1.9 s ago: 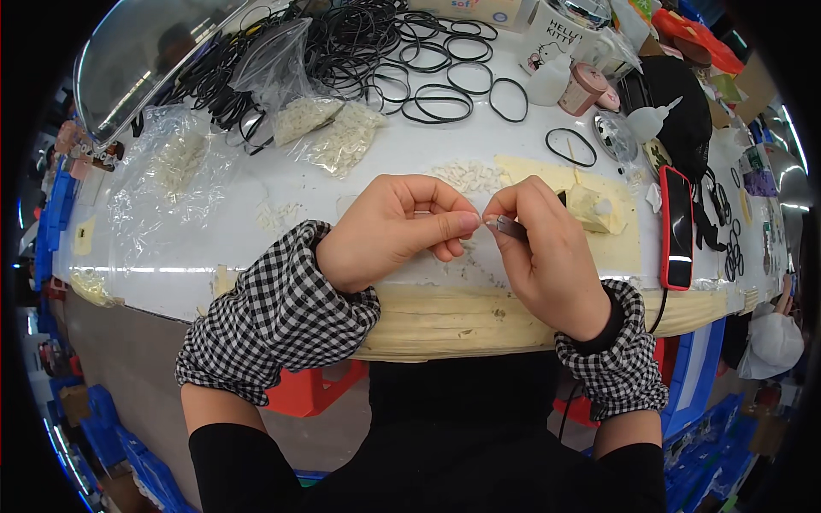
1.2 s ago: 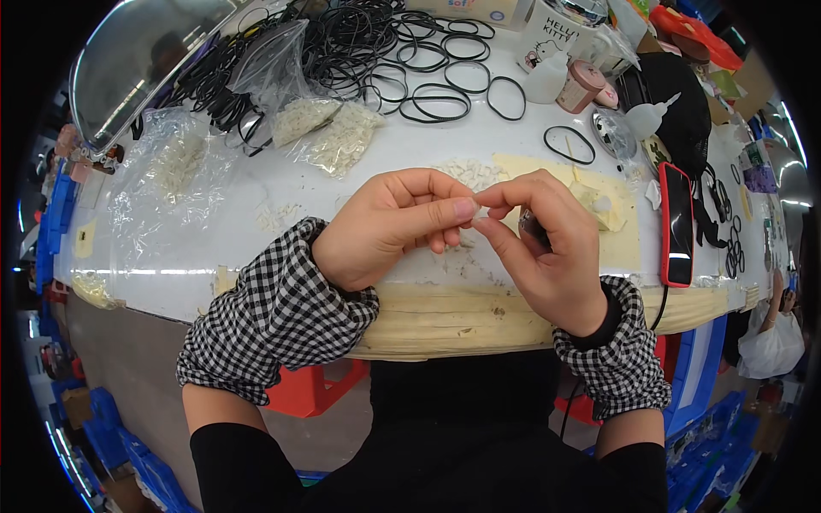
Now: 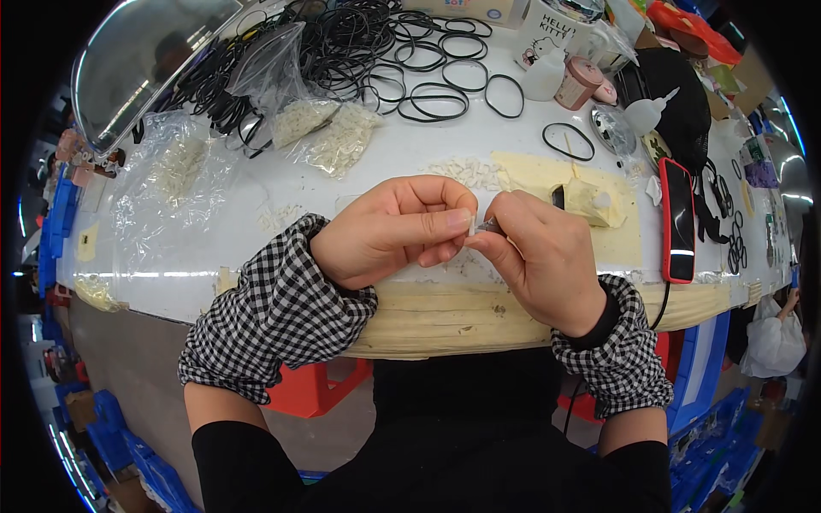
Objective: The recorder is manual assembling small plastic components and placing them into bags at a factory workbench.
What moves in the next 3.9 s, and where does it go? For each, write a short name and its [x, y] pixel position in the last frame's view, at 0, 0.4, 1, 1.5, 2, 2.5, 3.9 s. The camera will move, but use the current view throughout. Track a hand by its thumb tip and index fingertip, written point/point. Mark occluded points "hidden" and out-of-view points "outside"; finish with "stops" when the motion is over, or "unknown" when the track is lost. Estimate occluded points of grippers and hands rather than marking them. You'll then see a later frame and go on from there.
small metal craft knife: [491, 226] [490, 227] [484, 235] [506, 215] [490, 217] [487, 223] [504, 210]
left hand: [460, 215]/[476, 224] [465, 215]/[471, 227] [415, 160]/[434, 157] [460, 198]/[466, 209] [459, 196]/[471, 220] [464, 201]/[467, 224] [432, 164]/[447, 182]
right hand: [466, 242]/[497, 230] [464, 243]/[498, 233] [478, 249]/[490, 234] [481, 221]/[495, 204] [464, 235]/[492, 217] [464, 239]/[494, 229] [482, 221]/[502, 215]

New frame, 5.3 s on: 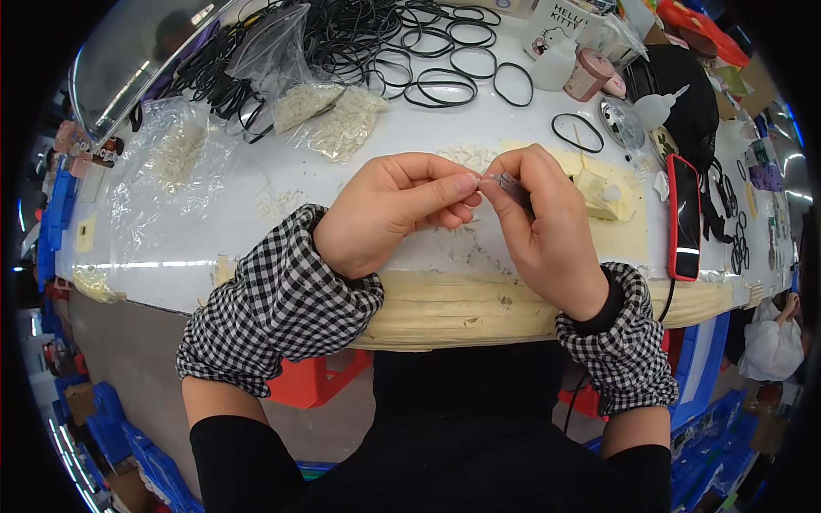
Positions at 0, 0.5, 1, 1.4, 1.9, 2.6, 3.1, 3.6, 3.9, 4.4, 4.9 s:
small metal craft knife: [514, 190] [513, 211] [507, 196] [493, 196] [490, 202] [505, 196] [499, 198] [516, 207] [514, 226] [509, 249] [499, 203]
small white plastic part: [482, 178] [473, 183] [467, 191] [470, 195] [473, 195] hidden hidden hidden hidden hidden hidden
small white plastic part: hidden hidden hidden hidden hidden hidden hidden [480, 185] [480, 189] [479, 196] [479, 202]
left hand: [461, 180]/[474, 186] [456, 170]/[467, 184] [458, 168]/[471, 194] [460, 167]/[473, 201] [461, 169]/[472, 202] [423, 137]/[442, 146] [448, 158]/[462, 172] [462, 175]/[476, 197] [462, 179]/[476, 200] stops
right hand: [493, 195]/[500, 179] [496, 204]/[493, 184] [472, 209]/[491, 194] [461, 210]/[497, 198] [465, 212]/[494, 205] [487, 212]/[505, 205] [490, 209]/[500, 193] [498, 207]/[499, 186] [500, 208]/[498, 191] [488, 211]/[494, 201] [468, 221]/[502, 205]

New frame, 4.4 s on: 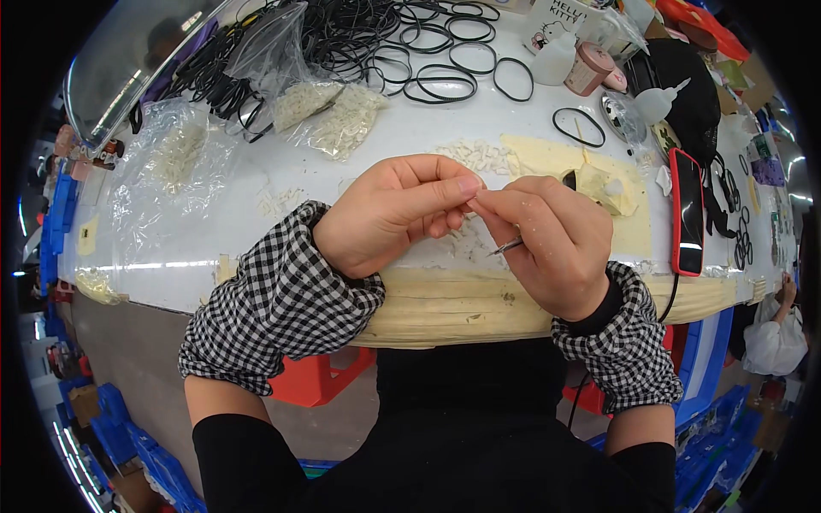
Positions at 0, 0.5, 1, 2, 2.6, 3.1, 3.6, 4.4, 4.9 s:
small metal craft knife: [511, 245] [500, 198] [496, 202] [495, 204] [484, 203] [511, 207] [516, 209] [495, 207] [495, 207]
small white plastic part: hidden hidden hidden hidden hidden [483, 186] [478, 189] [478, 207] [479, 209]
left hand: [463, 178]/[477, 194] [467, 178]/[475, 196] [468, 182]/[472, 200] [465, 175]/[469, 192] [415, 134]/[433, 139] [468, 177]/[477, 195] [463, 173]/[475, 188] [468, 188]/[473, 203] [470, 191]/[472, 204]
right hand: [489, 207]/[495, 196] [468, 217]/[503, 201] [469, 221]/[502, 210] [468, 223]/[504, 214] [481, 214]/[493, 199] [501, 203]/[501, 182] [493, 208]/[498, 187] [471, 226]/[501, 215] [470, 227]/[502, 214]

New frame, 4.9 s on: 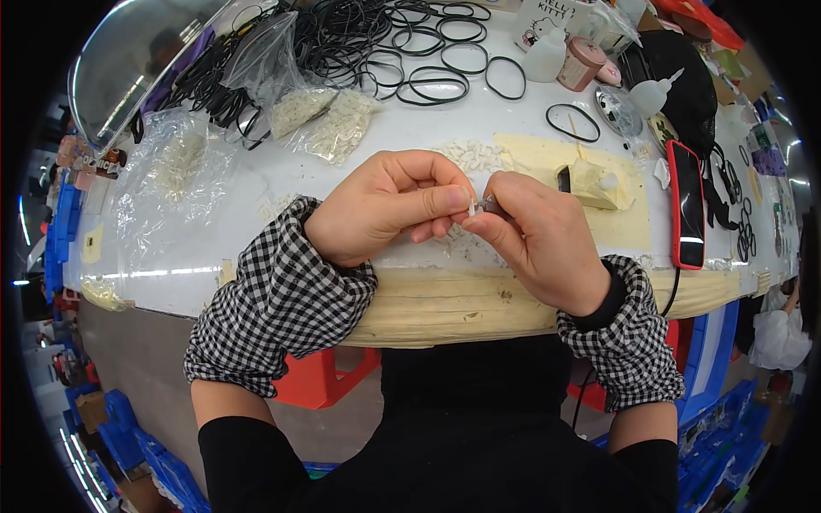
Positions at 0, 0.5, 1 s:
left hand: [463, 190]/[465, 203] [400, 129]/[410, 151] [456, 176]/[464, 195]
right hand: [464, 226]/[496, 212] [470, 231]/[487, 217] [494, 202]/[491, 183]

